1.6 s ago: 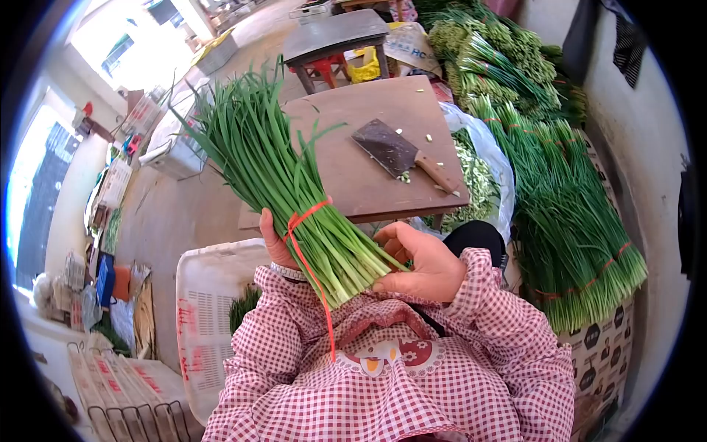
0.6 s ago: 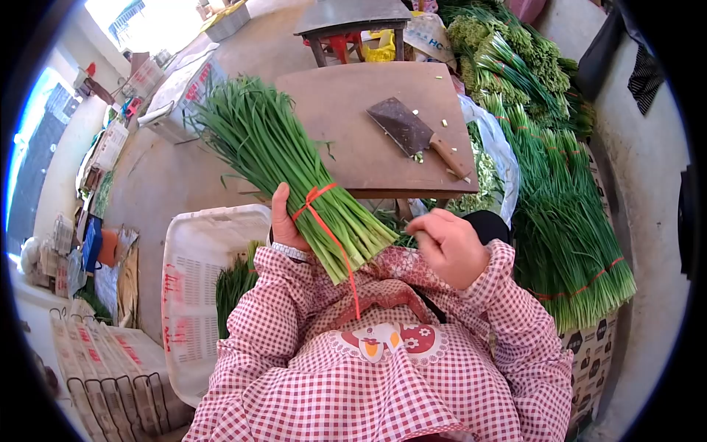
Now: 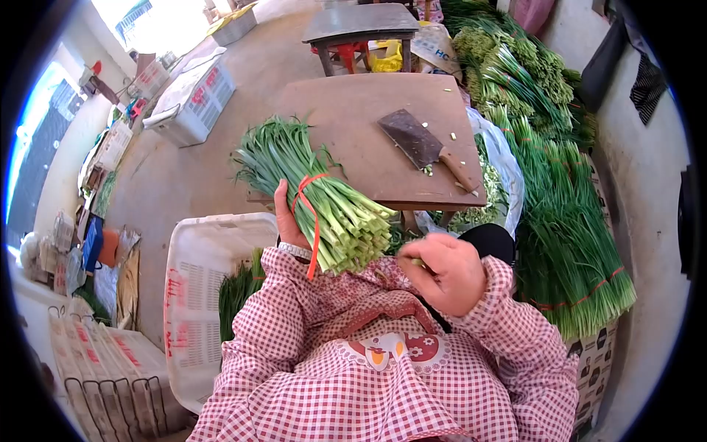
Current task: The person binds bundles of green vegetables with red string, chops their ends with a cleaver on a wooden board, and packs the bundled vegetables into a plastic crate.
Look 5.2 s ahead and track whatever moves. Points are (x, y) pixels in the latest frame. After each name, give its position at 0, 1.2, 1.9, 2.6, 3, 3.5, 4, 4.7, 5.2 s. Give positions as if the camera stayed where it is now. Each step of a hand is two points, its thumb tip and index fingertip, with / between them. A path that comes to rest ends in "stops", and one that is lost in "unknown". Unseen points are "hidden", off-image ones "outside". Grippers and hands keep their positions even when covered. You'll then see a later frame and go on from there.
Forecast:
chive bundle tied with long red string: (309, 193) (327, 190) (308, 179) (255, 173) (299, 183) (300, 193) (258, 169) (233, 212) (343, 250)
left hand: (280, 179)/(321, 175) (285, 177)/(322, 163) (264, 161)/(297, 150) (232, 173)/(244, 154) (247, 178)/(278, 153) (247, 188)/(287, 160) (222, 166)/(255, 150) (219, 279)/(239, 246) (304, 340)/(295, 257)
right hand: (406, 267)/(405, 254) (405, 236)/(409, 222) (451, 267)/(461, 262) (502, 223)/(504, 202) (352, 244)/(352, 220) (364, 257)/(365, 246) (604, 218)/(603, 217) (466, 201)/(467, 198) (335, 285)/(321, 274)

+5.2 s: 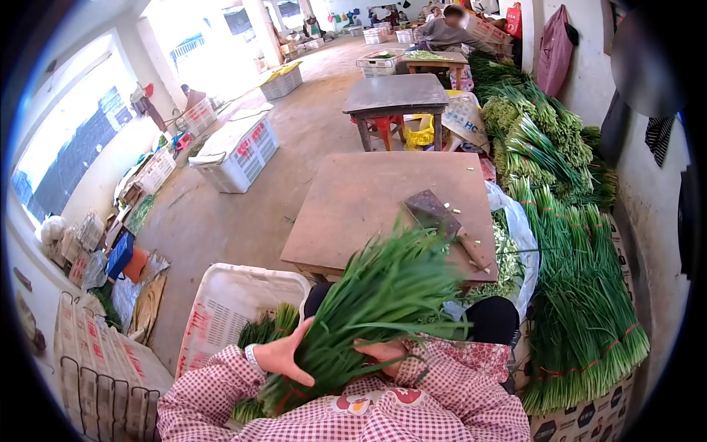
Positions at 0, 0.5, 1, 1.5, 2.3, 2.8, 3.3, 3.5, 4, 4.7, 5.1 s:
chive bundle tied with long red string: (359, 315) (355, 310) (325, 314) (331, 303) (334, 304) (337, 303) (339, 302) (339, 300) (343, 302) (314, 302) (328, 316)
left hand: (313, 385)/(317, 316) (335, 321)/(340, 312) (302, 319)/(304, 304) (309, 320)/(312, 307) (316, 317)/(320, 306) (314, 312)/(320, 305) (320, 316)/(325, 305) (320, 317)/(325, 307) (327, 324)/(332, 311) (285, 318)/(291, 307) (288, 321)/(295, 311)
right hand: (348, 343)/(338, 333) (382, 340)/(375, 320) (384, 319)/(378, 317) (491, 258)/(483, 257) (350, 309)/(356, 304) (350, 311)/(356, 304) (358, 313)/(363, 301) (384, 287)/(388, 277) (372, 266)/(367, 255) (454, 255)/(453, 249) (348, 359)/(334, 342)

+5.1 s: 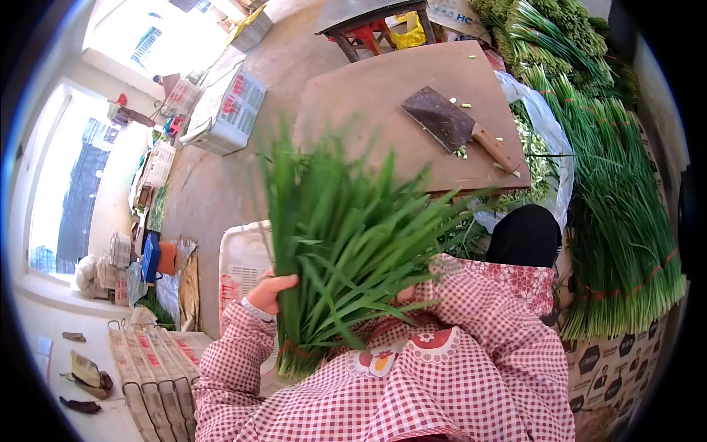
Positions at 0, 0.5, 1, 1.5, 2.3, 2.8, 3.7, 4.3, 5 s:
chive bundle tied with long red string: (337, 260) (337, 248) (332, 250) (322, 238) (380, 168) (368, 170) (382, 149) (385, 141) (378, 141)
left hand: (293, 277)/(303, 262) (318, 273)/(308, 233) (304, 273)/(308, 251) (273, 235)/(281, 219) (330, 214)/(352, 218) (339, 184)/(390, 176) (357, 136)/(392, 130) (370, 129)/(403, 125) (368, 130)/(400, 126)
right hand: (366, 308)/(349, 289) (368, 258)/(366, 246) (382, 250)/(374, 238) (479, 178)/(452, 176) (447, 210)/(404, 211) (460, 255)/(450, 249) (450, 206)/(445, 190) (436, 195)/(438, 182) unknown

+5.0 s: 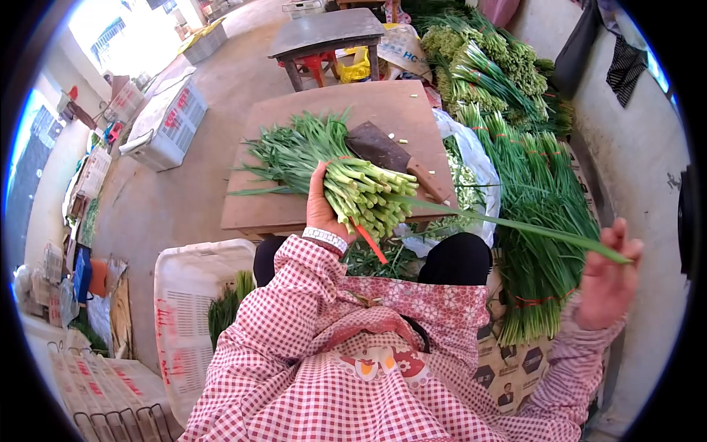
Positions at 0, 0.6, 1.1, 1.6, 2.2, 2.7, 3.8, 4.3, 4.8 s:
chive bundle tied with long red string: (329, 171) (327, 170) (326, 170) (332, 171) (331, 176) (300, 168) (299, 197) (307, 185) (315, 185)
left hand: (321, 161)/(350, 159) (327, 161)/(351, 159) (336, 166)/(358, 163) (339, 169)/(360, 167) (327, 175)/(353, 172) (285, 174)/(305, 155) (265, 220)/(311, 203) (291, 189)/(315, 174) (306, 192)/(329, 179)
right hand: (623, 262)/(629, 247) (396, 218)/(396, 207) (389, 215)/(389, 198) (390, 219)/(389, 209) (383, 234)/(383, 221) (641, 191)/(638, 183) (330, 261)/(336, 216) (370, 247)/(368, 230) (371, 236)/(370, 220)

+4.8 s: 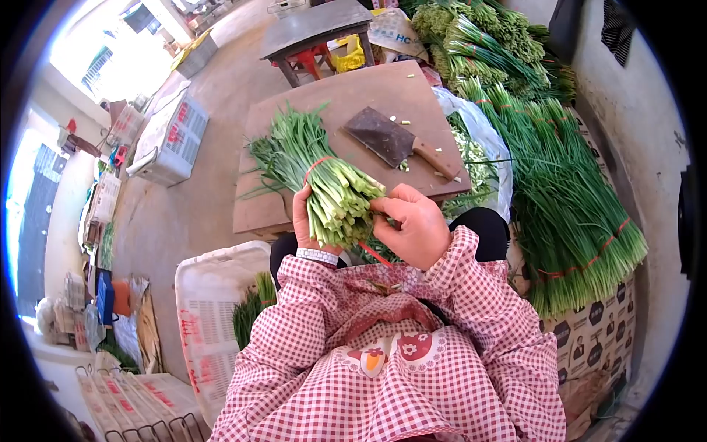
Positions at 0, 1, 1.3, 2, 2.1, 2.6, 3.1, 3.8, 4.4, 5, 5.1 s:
chive bundle tied with long red string: (317, 177) (316, 174) (310, 175) (298, 187) (296, 196) (241, 230) (284, 257) (278, 257) (210, 304) (235, 336) (241, 321)
single long chive leaf: hidden (518, 228) (552, 259) hidden hidden hidden hidden hidden hidden (452, 323) (452, 323)
left hand: (308, 185)/(330, 169) (304, 179)/(321, 161) (299, 180)/(321, 164) (318, 238)/(324, 212) (319, 230)/(313, 208) (250, 234)/(270, 209) (310, 257)/(344, 254) (295, 291)/(248, 233) (227, 362)/(194, 307) (239, 351)/(225, 344) (246, 336)/(230, 331)
right hand: (379, 221)/(375, 206) (647, 274)/(647, 253) (638, 224)/(627, 208) (345, 271)/(346, 217) (346, 281)/(350, 222) (390, 234)/(382, 199) (344, 222)/(324, 207) (289, 264)/(294, 233) (273, 325)/(242, 275) (322, 208)/(315, 196) (318, 218)/(312, 199)

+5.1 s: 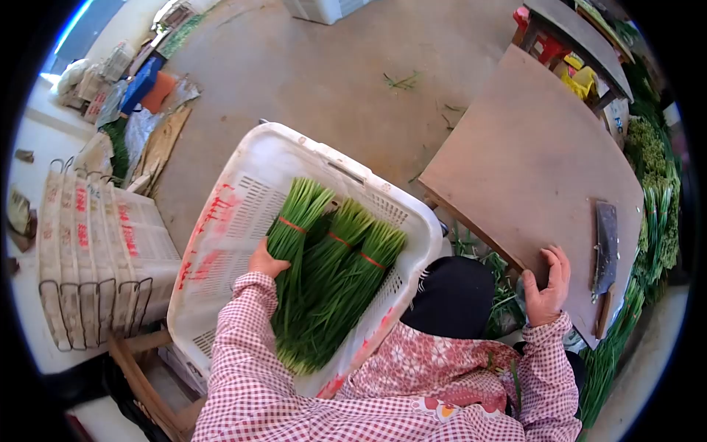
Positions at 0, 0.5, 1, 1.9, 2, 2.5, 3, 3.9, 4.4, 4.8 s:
chive bundle tied with long red string: (292, 241) (309, 237) hidden hidden hidden hidden hidden hidden hidden hidden
chive bundle tied with red string: hidden hidden hidden (598, 403) (598, 403) (591, 408) (589, 404) (537, 373) (536, 378) (536, 378)
left hand: (287, 265)/(268, 240) (305, 259)/(285, 232) (316, 290)/(294, 265) (508, 320)/(510, 285) (507, 320)/(508, 287) (501, 322)/(501, 291) (495, 323)/(496, 295) (493, 323)/(494, 301) (495, 321)/(494, 304) (488, 322)/(486, 308)
right hand: (527, 276)/(543, 254) (518, 280)/(541, 250) (551, 418)/(547, 427) (582, 437)/(594, 439) (581, 435)/(591, 440) outside/(582, 439) (567, 438)/(580, 436) (505, 413)/(518, 409) (531, 428)/(544, 431) (529, 425)/(546, 428)

